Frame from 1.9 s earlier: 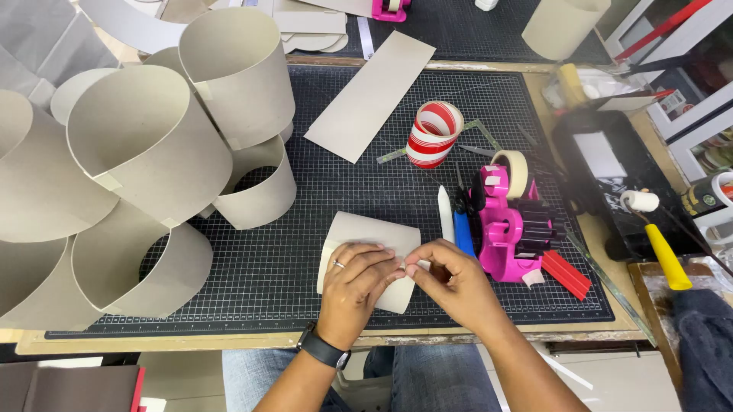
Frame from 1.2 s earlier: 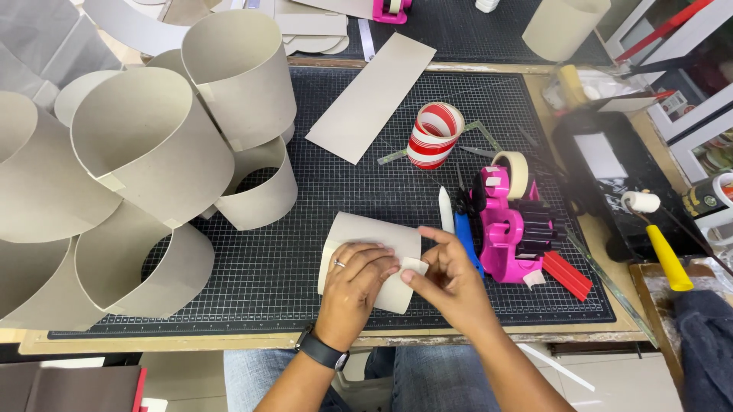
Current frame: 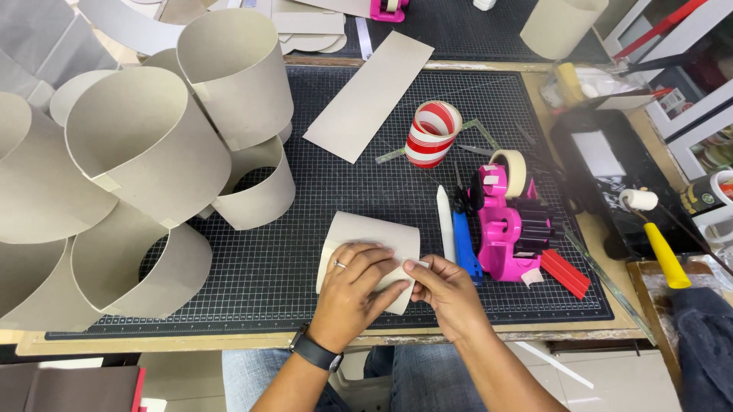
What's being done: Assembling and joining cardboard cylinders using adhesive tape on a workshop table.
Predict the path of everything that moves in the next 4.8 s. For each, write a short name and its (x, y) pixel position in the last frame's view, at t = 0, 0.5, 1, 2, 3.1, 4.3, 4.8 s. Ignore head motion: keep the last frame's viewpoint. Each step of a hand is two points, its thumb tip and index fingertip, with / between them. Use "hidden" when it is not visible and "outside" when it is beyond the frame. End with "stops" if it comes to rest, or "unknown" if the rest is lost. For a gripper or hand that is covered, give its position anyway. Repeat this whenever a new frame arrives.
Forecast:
right hand: (407, 266)/(417, 277) (409, 265)/(415, 275) (419, 265)/(417, 267) (410, 256)/(409, 266) (408, 278)/(408, 279) (419, 276)/(414, 278) (416, 277)/(408, 273)

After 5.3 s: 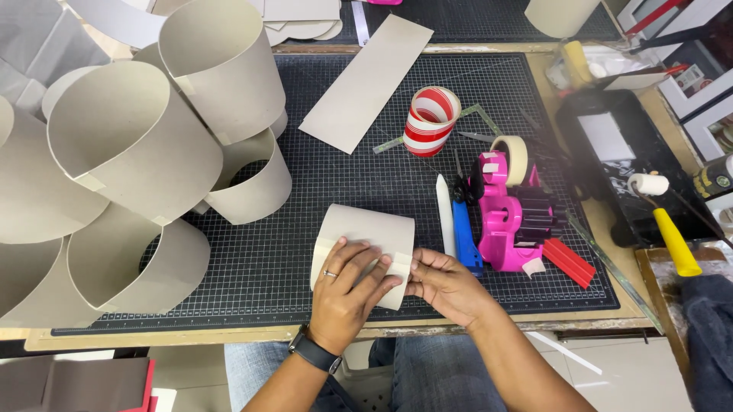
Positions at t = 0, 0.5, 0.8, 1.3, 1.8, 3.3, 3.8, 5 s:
left hand: (399, 280)/(389, 261) (400, 278)/(392, 258) (399, 281)/(403, 259) (397, 281)/(403, 259) (398, 280)/(402, 259) (397, 280)/(402, 261) (400, 277)/(403, 261) (399, 280)/(391, 252)
right hand: (411, 267)/(398, 259) (410, 265)/(398, 260) (412, 265)/(401, 262) (410, 267)/(399, 258) (407, 267)/(395, 258) (396, 230)/(389, 218) (415, 260)/(412, 265) (402, 260)/(404, 274)

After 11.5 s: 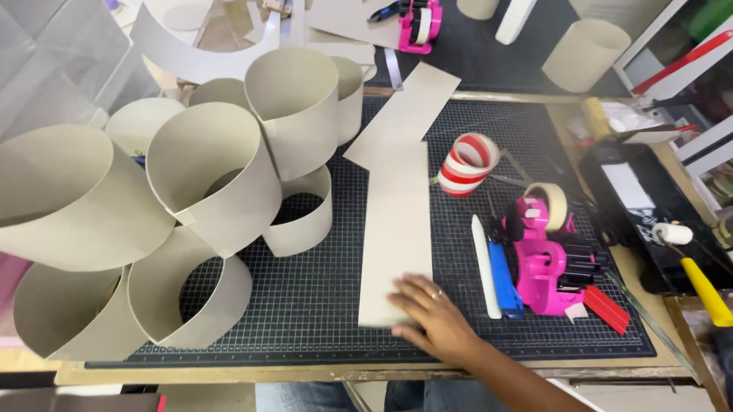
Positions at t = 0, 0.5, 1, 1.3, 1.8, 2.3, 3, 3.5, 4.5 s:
long grey cardboard strip: (396, 232) (389, 261) (389, 261) (390, 248) (387, 272) (388, 275) (388, 273) stops
red and white striped tube: (467, 165) (461, 169) (465, 176) (425, 236) (418, 336) (424, 345) (424, 345) (421, 350) (417, 346)
right hand: (394, 326)/(388, 292) (450, 182)/(466, 145) (461, 189)/(464, 181) (440, 248)/(436, 236) (441, 350)/(431, 330) (442, 375)/(435, 345) (443, 369)/(444, 362) (441, 368)/(449, 370) (434, 369)/(443, 354)

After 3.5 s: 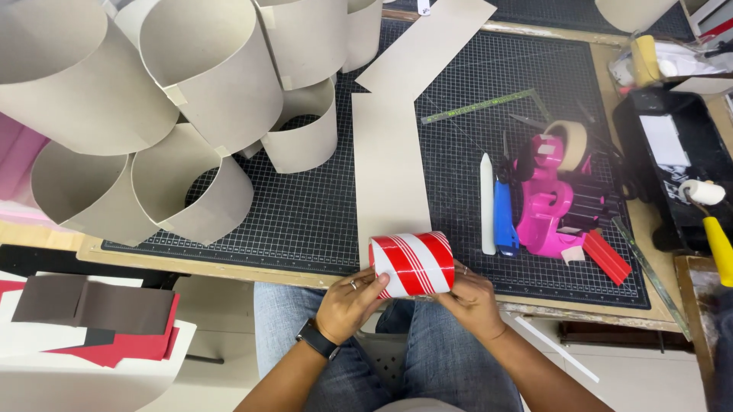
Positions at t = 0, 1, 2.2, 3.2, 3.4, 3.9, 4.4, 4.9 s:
long grey cardboard strip: (391, 191) (391, 188) (392, 186) (393, 179) (392, 179) (389, 175) (389, 166) (388, 158)
red and white striped tube: (411, 264) (408, 261) (407, 257) (406, 230) (404, 222) (396, 210) (391, 199) (385, 182)
left hand: (385, 291)/(385, 276) (389, 289)/(393, 269) (401, 289)/(389, 261) (410, 255)/(383, 203) (410, 246)/(383, 198) (405, 227)/(380, 190) (398, 207)/(376, 181) (396, 184)/(376, 175)
right hand: (430, 288)/(437, 291) (424, 289)/(434, 277) (423, 285)/(444, 260) (418, 259)/(441, 211) (423, 266)/(457, 202) (384, 255)/(395, 201) (381, 245)/(391, 177) (385, 239)/(388, 165)

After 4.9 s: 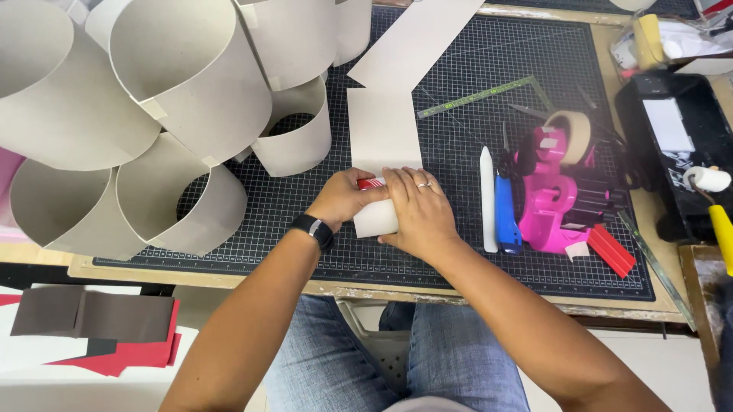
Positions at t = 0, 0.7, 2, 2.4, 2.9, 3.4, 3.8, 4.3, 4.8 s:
long grey cardboard strip: (385, 160) (386, 150) (385, 141) (383, 140) (384, 141) (393, 159) (401, 176) stops
red and white striped tube: (383, 188) (381, 172) hidden hidden hidden hidden hidden hidden hidden
left hand: (394, 189)/(373, 178) (372, 166)/(367, 174) (374, 215)/(371, 156) (372, 212)/(372, 156) (380, 206)/(373, 146) (387, 224)/(385, 167) (392, 243)/(390, 185) (399, 233)/(386, 177) (402, 232)/(388, 177)
right hand: (384, 245)/(385, 170) (386, 232)/(385, 172) (381, 210)/(379, 151) (394, 212)/(390, 144) (400, 204)/(391, 147) (406, 226)/(397, 169) (410, 243)/(405, 186) (406, 232)/(403, 179) (407, 232)/(404, 178)

